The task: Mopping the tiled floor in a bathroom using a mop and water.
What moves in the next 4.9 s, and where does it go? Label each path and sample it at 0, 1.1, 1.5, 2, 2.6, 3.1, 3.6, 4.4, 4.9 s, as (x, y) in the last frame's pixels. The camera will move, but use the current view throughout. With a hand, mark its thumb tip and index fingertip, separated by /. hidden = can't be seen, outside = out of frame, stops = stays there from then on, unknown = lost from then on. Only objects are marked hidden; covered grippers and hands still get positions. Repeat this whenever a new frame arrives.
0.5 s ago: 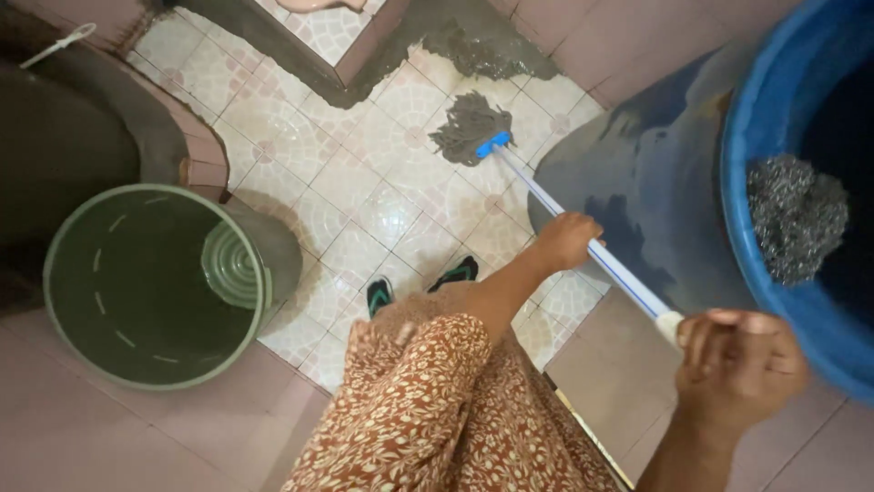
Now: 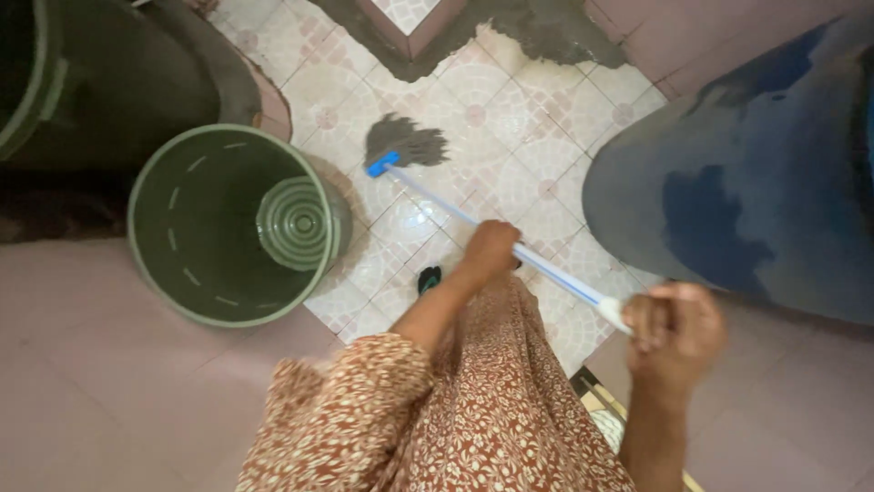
string mop with blue and white handle: (457, 215) (569, 311) (558, 271) (389, 187) (462, 240) (652, 311) (685, 228) (724, 214) (807, 359)
left hand: (509, 249)/(511, 248) (637, 354)/(634, 348) (592, 310)/(608, 307) (433, 233)/(428, 232) (492, 281)/(496, 274) (631, 358)/(645, 354) (640, 270)/(652, 275) (696, 276)/(690, 261) (782, 418)/(762, 412)
right hand: (683, 286)/(656, 300) (814, 464)/(778, 456) (777, 444)/(728, 438) (491, 296)/(477, 303) (605, 345)/(583, 348) (735, 469)/(708, 458) (683, 351)/(667, 345) (848, 359)/(822, 348) outside

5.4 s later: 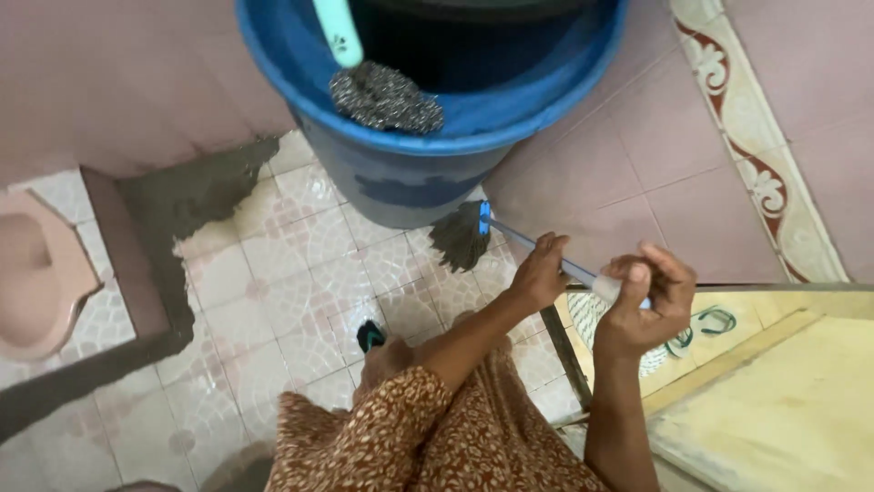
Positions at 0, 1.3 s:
left hand: (567, 275)/(566, 236) (296, 213)/(315, 203)

